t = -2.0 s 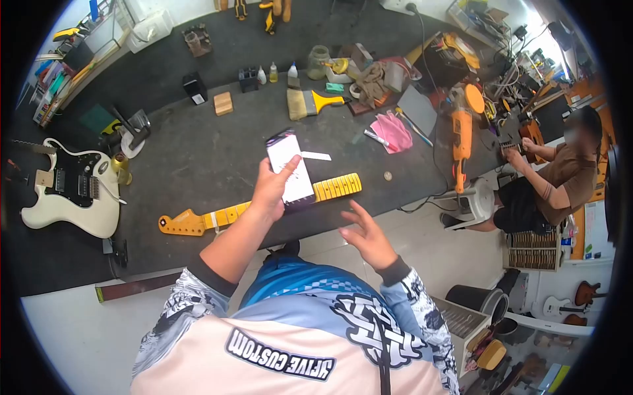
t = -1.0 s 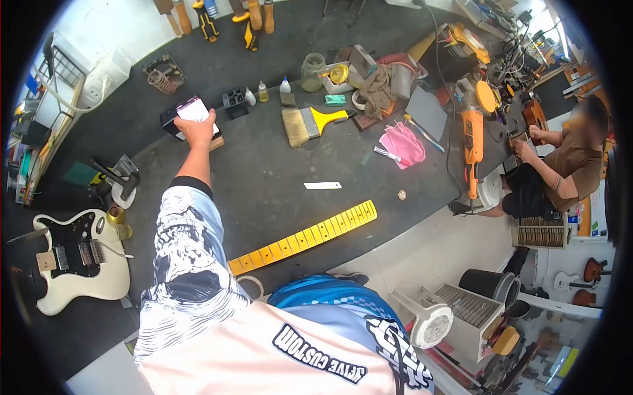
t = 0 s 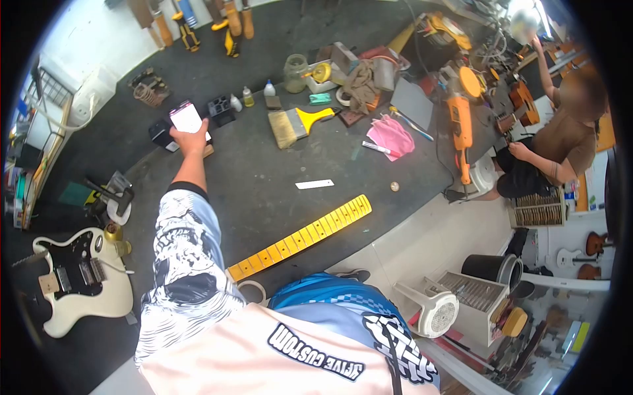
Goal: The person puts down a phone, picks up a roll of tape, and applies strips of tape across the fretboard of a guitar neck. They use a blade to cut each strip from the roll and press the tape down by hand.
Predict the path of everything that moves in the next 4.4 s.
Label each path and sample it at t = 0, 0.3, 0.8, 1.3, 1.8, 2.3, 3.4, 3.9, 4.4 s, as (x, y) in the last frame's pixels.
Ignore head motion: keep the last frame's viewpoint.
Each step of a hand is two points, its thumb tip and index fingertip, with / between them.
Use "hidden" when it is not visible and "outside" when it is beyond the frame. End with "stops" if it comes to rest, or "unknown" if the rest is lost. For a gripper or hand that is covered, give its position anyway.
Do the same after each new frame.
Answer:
left hand: (205, 120)/(175, 127) (210, 129)/(176, 132) (212, 136)/(186, 143) (215, 151)/(175, 152) (329, 286)/(315, 268) (324, 327)/(322, 328) (278, 331)/(281, 325) (270, 325)/(274, 317) (281, 338)/(284, 335)
right hand: (389, 332)/(396, 329) (388, 345)/(396, 342) (396, 346)/(403, 341) (420, 311)/(425, 305) (399, 191)/(399, 183) (395, 191)/(394, 184) (363, 272)/(363, 265) (358, 278)/(358, 271) (363, 263)/(362, 256)

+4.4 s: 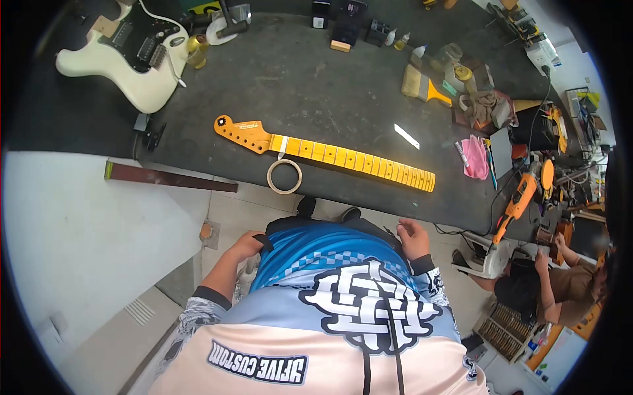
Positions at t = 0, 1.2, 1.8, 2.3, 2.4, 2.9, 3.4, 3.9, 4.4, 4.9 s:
metal cutter blade: (407, 136) (407, 136) (407, 136) (404, 134) (403, 133) (404, 134) (406, 133) (395, 133) (306, 155) (297, 160)
left hand: (265, 244)/(269, 243) (270, 181)/(271, 172) (292, 200)/(285, 188) (276, 242)/(268, 231) (268, 239)/(260, 228) (223, 230)/(216, 219) (290, 193)/(261, 173) (298, 177)/(272, 160) (289, 171)/(274, 160) (287, 172)/(281, 165)
right hand: (399, 227)/(400, 221) (422, 205)/(424, 201) (439, 161)/(438, 158) (412, 144)/(414, 145) (412, 143)/(414, 145) (412, 142)/(416, 142) (413, 141)/(416, 142) (398, 145)/(394, 138) (317, 162)/(307, 150) (309, 166)/(297, 155)

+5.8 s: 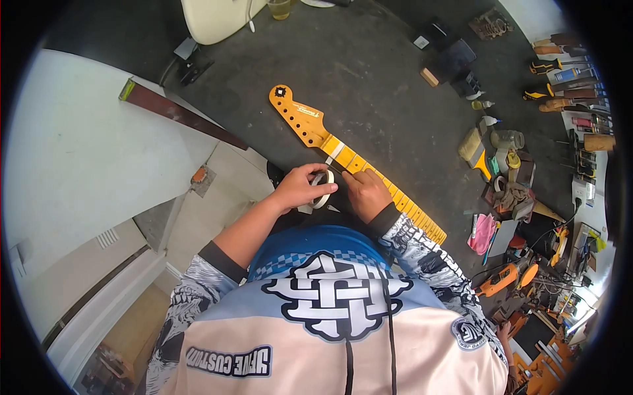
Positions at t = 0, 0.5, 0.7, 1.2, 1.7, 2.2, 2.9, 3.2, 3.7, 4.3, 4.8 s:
roll of masking tape: (321, 189) (321, 190) (318, 191) (295, 204) (326, 208) (332, 211) (319, 199) stops
metal cutter blade: (339, 172) (335, 169) (333, 168) (360, 175) (416, 159) (419, 166) stops
left hand: (335, 187)/(328, 168) (334, 190)/(327, 168) (333, 191)/(324, 169) (303, 210)/(303, 182) (329, 232)/(330, 174) (341, 227)/(332, 171) (335, 177)/(332, 184) (336, 164)/(334, 171) stops
right hand: (351, 188)/(346, 173) (348, 186)/(341, 170) (346, 185)/(339, 170) (376, 186)/(374, 172) (412, 175)/(420, 162) (345, 190)/(346, 187) (352, 145)/(356, 146) (352, 140)/(355, 141) stops

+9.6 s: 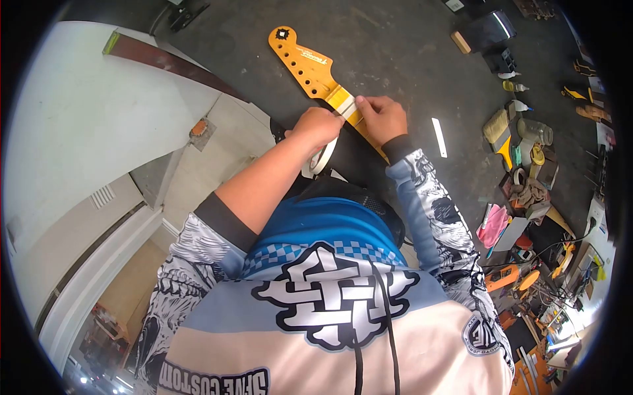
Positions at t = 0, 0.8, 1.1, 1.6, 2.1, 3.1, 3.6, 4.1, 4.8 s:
roll of masking tape: (321, 156) (342, 152) (344, 152) (340, 146) (340, 146) (340, 146) (340, 146) (346, 147) (326, 145)
metal cutter blade: (439, 137) (440, 136) (440, 134) (439, 137) (413, 192) (383, 199) (392, 211) (394, 216) (386, 206)
left hand: (339, 119)/(335, 127) (336, 129)/(332, 130) (353, 136)/(332, 126) (264, 162)/(251, 144) (232, 209)/(240, 191) (235, 160)/(234, 151) (246, 104)/(243, 101) (340, 184)/(350, 169) (321, 167)/(327, 162)
right hand: (359, 97)/(363, 101) (438, 139)/(448, 134) (438, 138)/(445, 135) (439, 137)/(444, 139) (400, 193)/(401, 191) (382, 198)/(382, 196) (387, 211)/(398, 211) (395, 223)/(401, 208) (383, 218)/(391, 198)

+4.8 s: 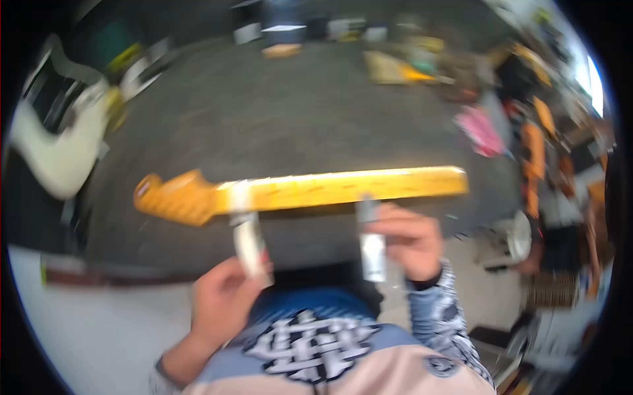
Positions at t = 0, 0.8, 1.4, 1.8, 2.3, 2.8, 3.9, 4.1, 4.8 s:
roll of masking tape: (253, 253) (259, 256) (244, 249) (241, 248) (241, 247) (239, 246) (213, 298) (216, 301) (227, 303)
metal cutter blade: (371, 240) (287, 208) (272, 226) (269, 228) (264, 229) (260, 232) (310, 144) stops
left hand: (258, 279)/(261, 268) (260, 287)/(245, 221) (251, 295)/(249, 224) (250, 293)/(248, 225) (250, 290)/(249, 225) (249, 289)/(248, 224) (209, 349)/(202, 253) (212, 351)/(206, 258) (222, 356)/(220, 257)
right hand: (386, 255)/(364, 227) (287, 207)/(266, 192) (285, 219)/(257, 201) (278, 220)/(253, 204) (276, 220)/(250, 205) (274, 224)/(248, 207) (242, 212)/(229, 165) (240, 214)/(225, 169) (234, 218)/(218, 173)

